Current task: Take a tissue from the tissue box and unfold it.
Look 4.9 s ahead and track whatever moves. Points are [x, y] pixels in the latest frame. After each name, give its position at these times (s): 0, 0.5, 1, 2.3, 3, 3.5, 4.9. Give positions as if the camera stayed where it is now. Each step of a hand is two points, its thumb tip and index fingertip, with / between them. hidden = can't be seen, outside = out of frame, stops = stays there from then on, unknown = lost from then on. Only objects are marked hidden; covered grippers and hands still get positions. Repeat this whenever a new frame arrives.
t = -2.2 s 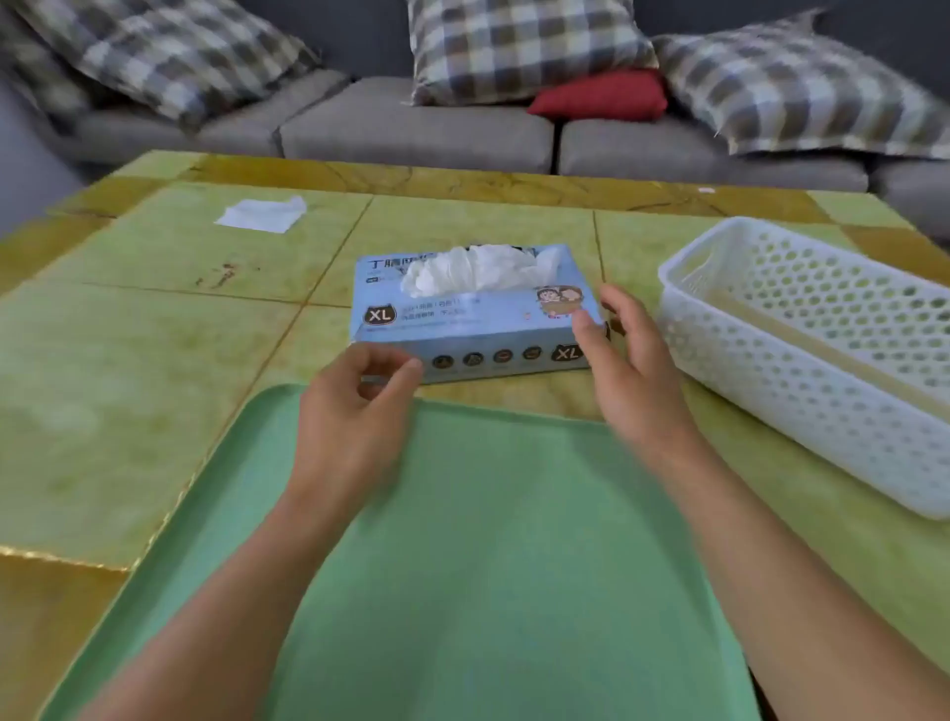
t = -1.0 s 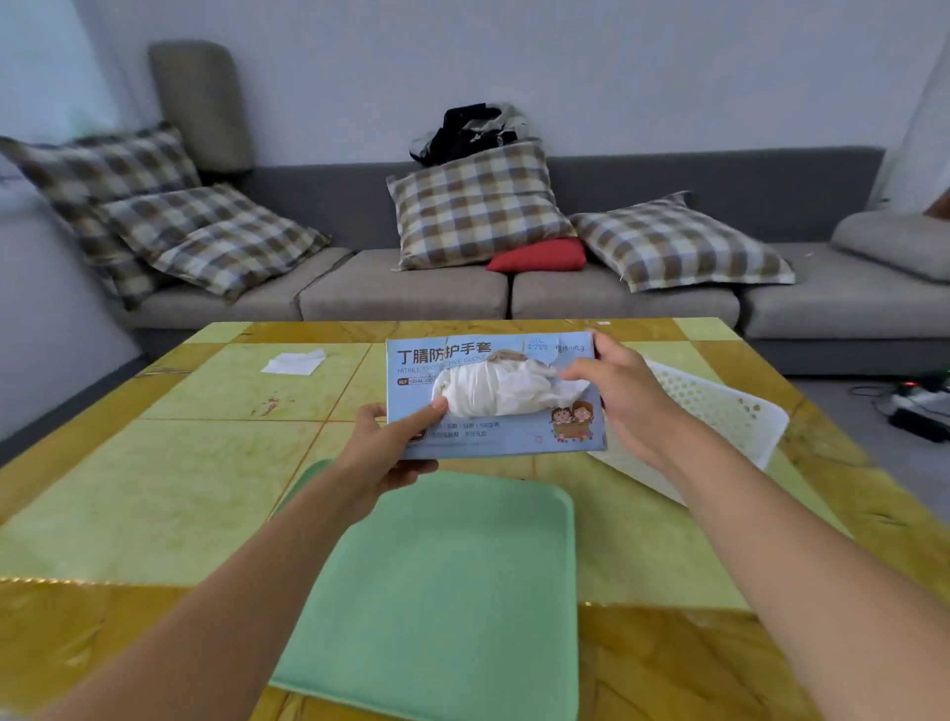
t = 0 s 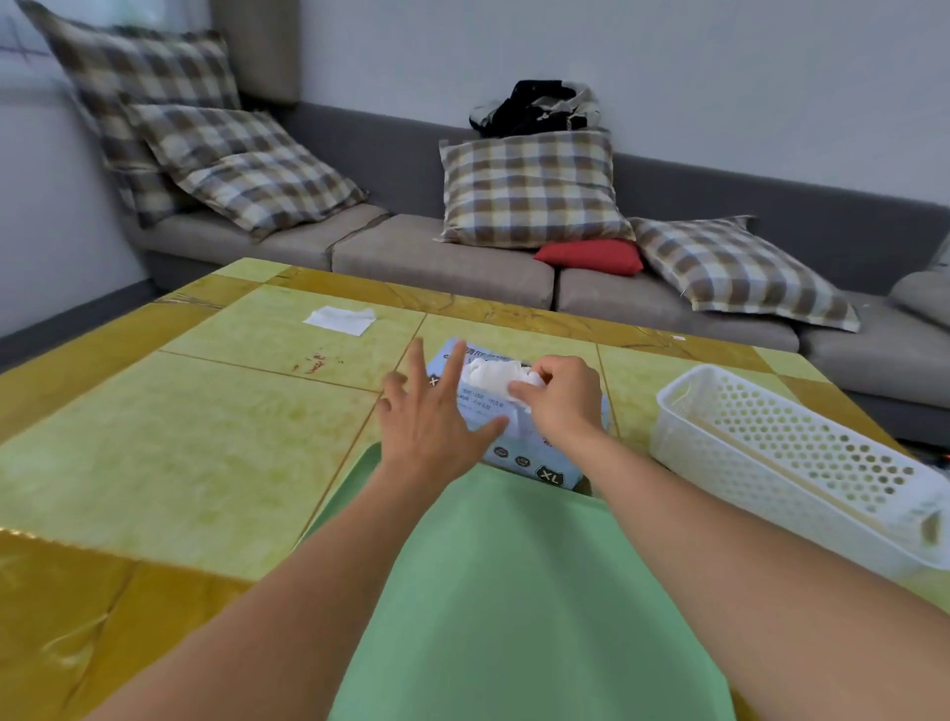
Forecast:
bunch of white gloves: [497, 378] [528, 380] [520, 363] [373, 561] [408, 551] [389, 551] [375, 573]
left hand: [500, 414]/[455, 338] [508, 411]/[479, 368] [500, 401]/[479, 361] [399, 507]/[408, 514] [401, 528]/[398, 476] [395, 519]/[389, 452] [604, 445]/[614, 451]
right hand: [513, 390]/[537, 399] [553, 354]/[561, 368] [525, 380]/[530, 370] [420, 503]/[403, 455] [523, 381]/[519, 379] [419, 522]/[473, 501] [634, 493]/[619, 456]

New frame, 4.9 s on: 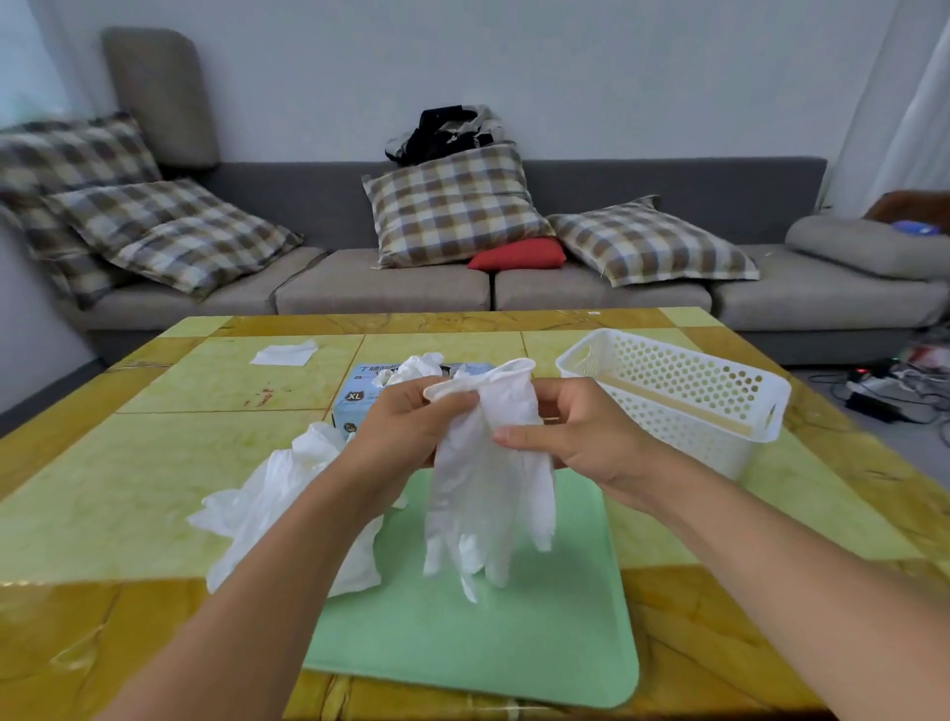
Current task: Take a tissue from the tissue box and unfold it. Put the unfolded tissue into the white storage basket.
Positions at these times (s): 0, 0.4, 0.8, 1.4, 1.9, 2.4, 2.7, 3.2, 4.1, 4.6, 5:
white perforated storage basket: [675, 394] [675, 394] [675, 394] [675, 394] [675, 394] [675, 394] [671, 400] [682, 465] stops
bunch of white gloves: [282, 498] [282, 498] [282, 498] [282, 498] [282, 498] [282, 498] [282, 498] [282, 498] [282, 498] [282, 498] [323, 521]
white disposable glove: [487, 468] [505, 456] [517, 476] [490, 506] [498, 413] [531, 558] [531, 558] [529, 541] [518, 537] [497, 559] [497, 559]
left hand: [472, 396]/[486, 400] [477, 407]/[498, 403] [544, 420]/[521, 391] [484, 427]/[500, 420] [455, 441]/[473, 425] [522, 704]/[528, 609] [566, 651]/[555, 588] [551, 591]/[519, 489] [547, 584]/[523, 498] [317, 483]/[270, 434] [326, 511]/[344, 456]
right hand: [496, 426]/[488, 403] [517, 401]/[499, 405] [505, 422]/[486, 390] [506, 440]/[492, 438] [523, 437]/[528, 431] [573, 541]/[551, 505] [724, 444]/[724, 449] [535, 472]/[549, 487] [539, 442]/[534, 415] [333, 522]/[357, 497] [368, 600]/[369, 565]

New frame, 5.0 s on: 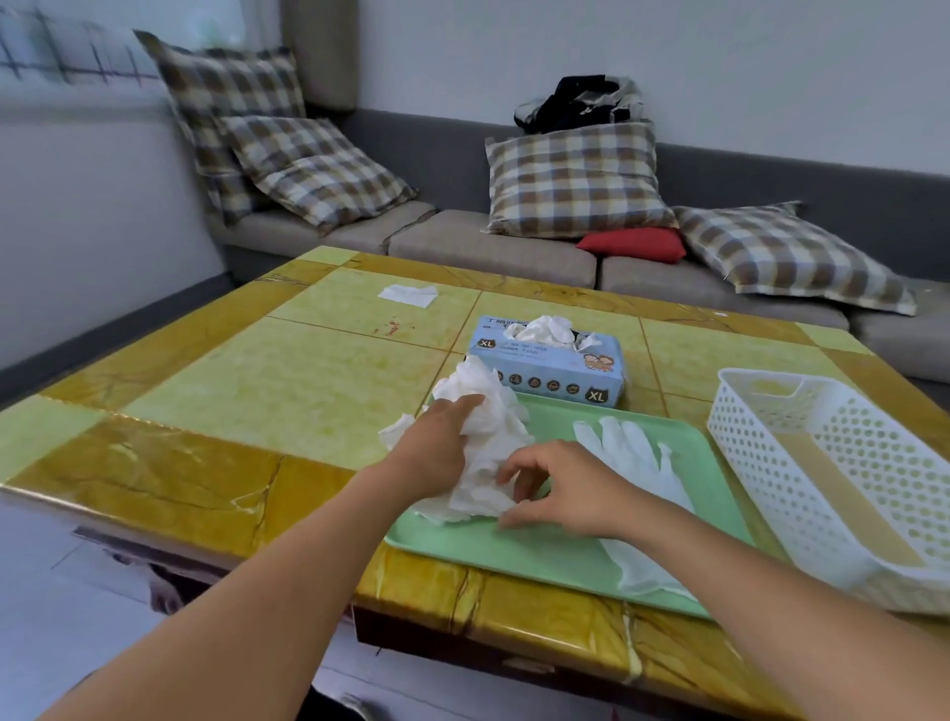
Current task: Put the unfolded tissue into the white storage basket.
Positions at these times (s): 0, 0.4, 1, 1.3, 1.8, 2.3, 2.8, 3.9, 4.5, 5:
white disposable glove: hidden hidden [516, 473] [542, 434] [677, 358] [662, 373] [685, 457] [689, 434] [711, 351] [661, 478]
left hand: [459, 439]/[479, 393] [468, 438]/[493, 421] [457, 458]/[484, 429] [510, 482]/[492, 413] [476, 421]/[485, 395] [682, 360]/[685, 334] [693, 362]/[697, 385] [691, 357]/[687, 385] [696, 305]/[707, 295] [650, 516]/[657, 506]
right hand: [500, 526]/[499, 496] [532, 470]/[539, 477] [526, 499]/[529, 494] [560, 431]/[555, 432] [703, 265]/[693, 268] [713, 310]/[675, 318] [734, 402]/[715, 392] [737, 388]/[714, 379] [753, 310]/[753, 305] [694, 535]/[674, 533]

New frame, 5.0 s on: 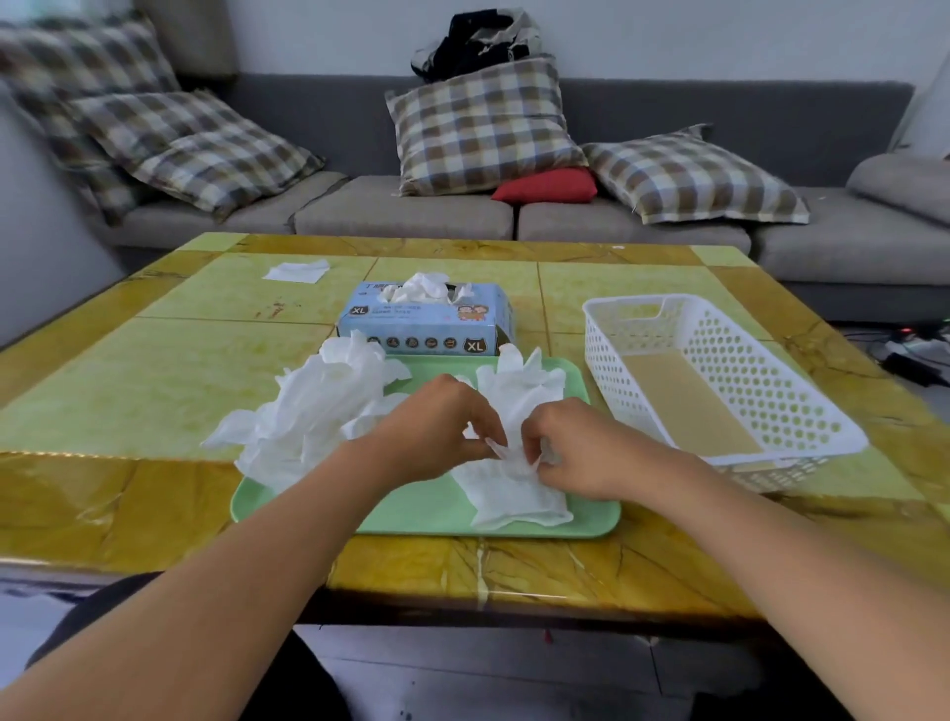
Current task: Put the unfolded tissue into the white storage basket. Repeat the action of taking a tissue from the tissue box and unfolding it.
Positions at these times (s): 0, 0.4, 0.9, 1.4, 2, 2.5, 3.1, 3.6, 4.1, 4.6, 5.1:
white disposable glove: [517, 483] [517, 483] [509, 455] [505, 398] [526, 369] [524, 378] [627, 261] [745, 279] [696, 265] [707, 400] [695, 430]
white disposable glove: [514, 416] [503, 435] [506, 437] [512, 382] [529, 358] [527, 368] [637, 249] [755, 268] [702, 259] [709, 395] [696, 425]
left hand: [503, 454]/[509, 444] [500, 508]/[507, 502] [517, 523]/[496, 496] [494, 274]/[498, 277] [514, 294]/[516, 296] [516, 291]/[499, 334] [622, 146]/[625, 164] [734, 187]/[730, 207] [702, 258]/[685, 260] [682, 446]/[702, 470] [669, 470]/[669, 420]
right hand: [548, 464]/[532, 466] [545, 480]/[527, 476] [543, 509]/[538, 499] [560, 266]/[544, 286] [538, 301]/[532, 282] [555, 293]/[538, 287] [668, 185]/[639, 186] [800, 214]/[766, 213] [735, 257]/[722, 245] [773, 456]/[754, 466] [701, 420]/[685, 369]

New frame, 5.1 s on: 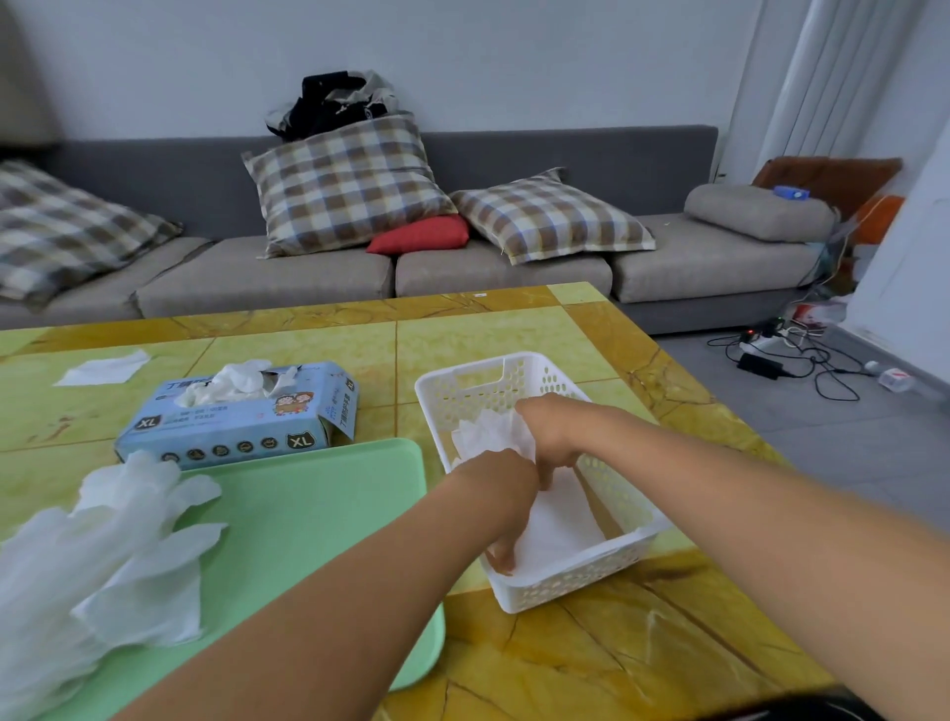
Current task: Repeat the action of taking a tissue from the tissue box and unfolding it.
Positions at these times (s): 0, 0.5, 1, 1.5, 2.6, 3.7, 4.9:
bunch of white gloves: [97, 572] [97, 572] [97, 572] outside outside stops
white disposable glove: [537, 502] [523, 496] [495, 483] stops
white disposable glove: [537, 497] [523, 489] [495, 478] stops
white disposable glove: hidden hidden hidden [49, 634] [57, 611] [260, 504] [148, 611]
left hand: [509, 561]/[511, 496] [522, 535]/[509, 477] [62, 516]/[53, 484] [77, 579]/[61, 536] [103, 522]/[122, 436] [280, 429]/[265, 417] [264, 464]/[251, 479]
right hand: [546, 486]/[530, 429] [540, 538]/[512, 478] [75, 624]/[85, 564] [148, 627]/[178, 555] [212, 406]/[209, 424] [317, 450]/[338, 404] [270, 482]/[270, 461]

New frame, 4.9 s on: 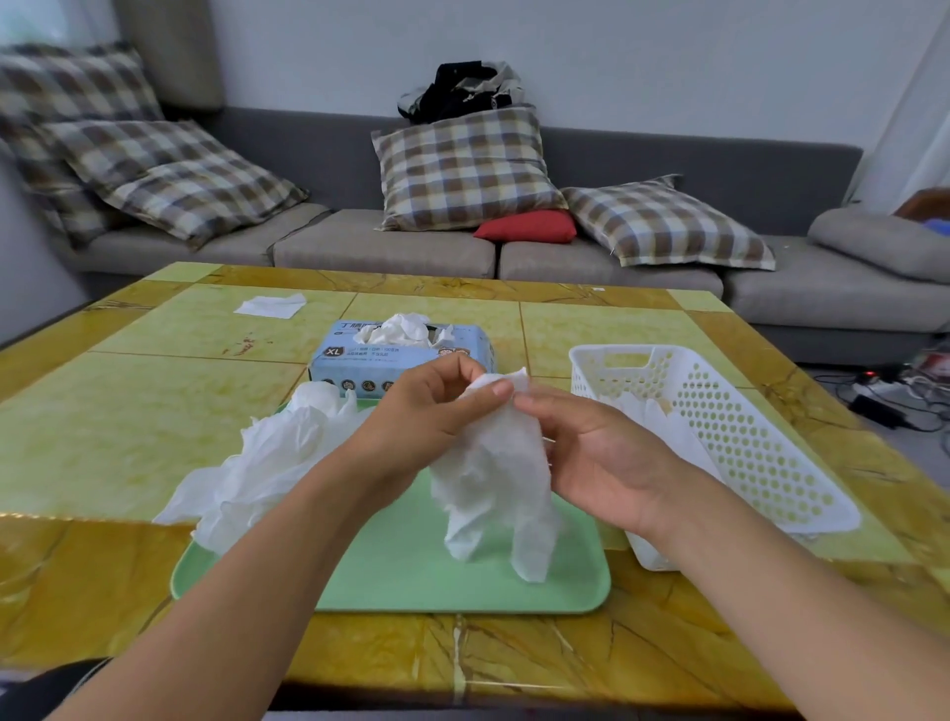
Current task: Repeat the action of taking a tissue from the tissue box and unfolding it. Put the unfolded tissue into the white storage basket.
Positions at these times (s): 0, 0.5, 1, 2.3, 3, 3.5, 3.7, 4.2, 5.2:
bunch of white gloves: [267, 464] [267, 464] [267, 464] [267, 464] [272, 475] [307, 481] [308, 482] [309, 489] [316, 481]
white disposable glove: [497, 468] [485, 440] [488, 429] [498, 521] [489, 508] stops
white disposable glove: hidden hidden hidden hidden hidden [335, 477] [328, 473] [439, 402] [496, 422]
left hand: [513, 387]/[491, 400] [476, 378]/[480, 361] [473, 348]/[480, 349] [474, 532]/[456, 492] [302, 494]/[288, 428] [310, 459]/[326, 424] [306, 440]/[308, 433] [297, 454]/[286, 412] [497, 360]/[505, 361]
right hand: [507, 405]/[484, 392] [529, 384]/[505, 371] [518, 365]/[513, 362] [483, 451]/[476, 388] [285, 548]/[299, 497] [352, 491]/[344, 479] [359, 482]/[349, 479] [474, 336]/[468, 337] [545, 368]/[542, 321]

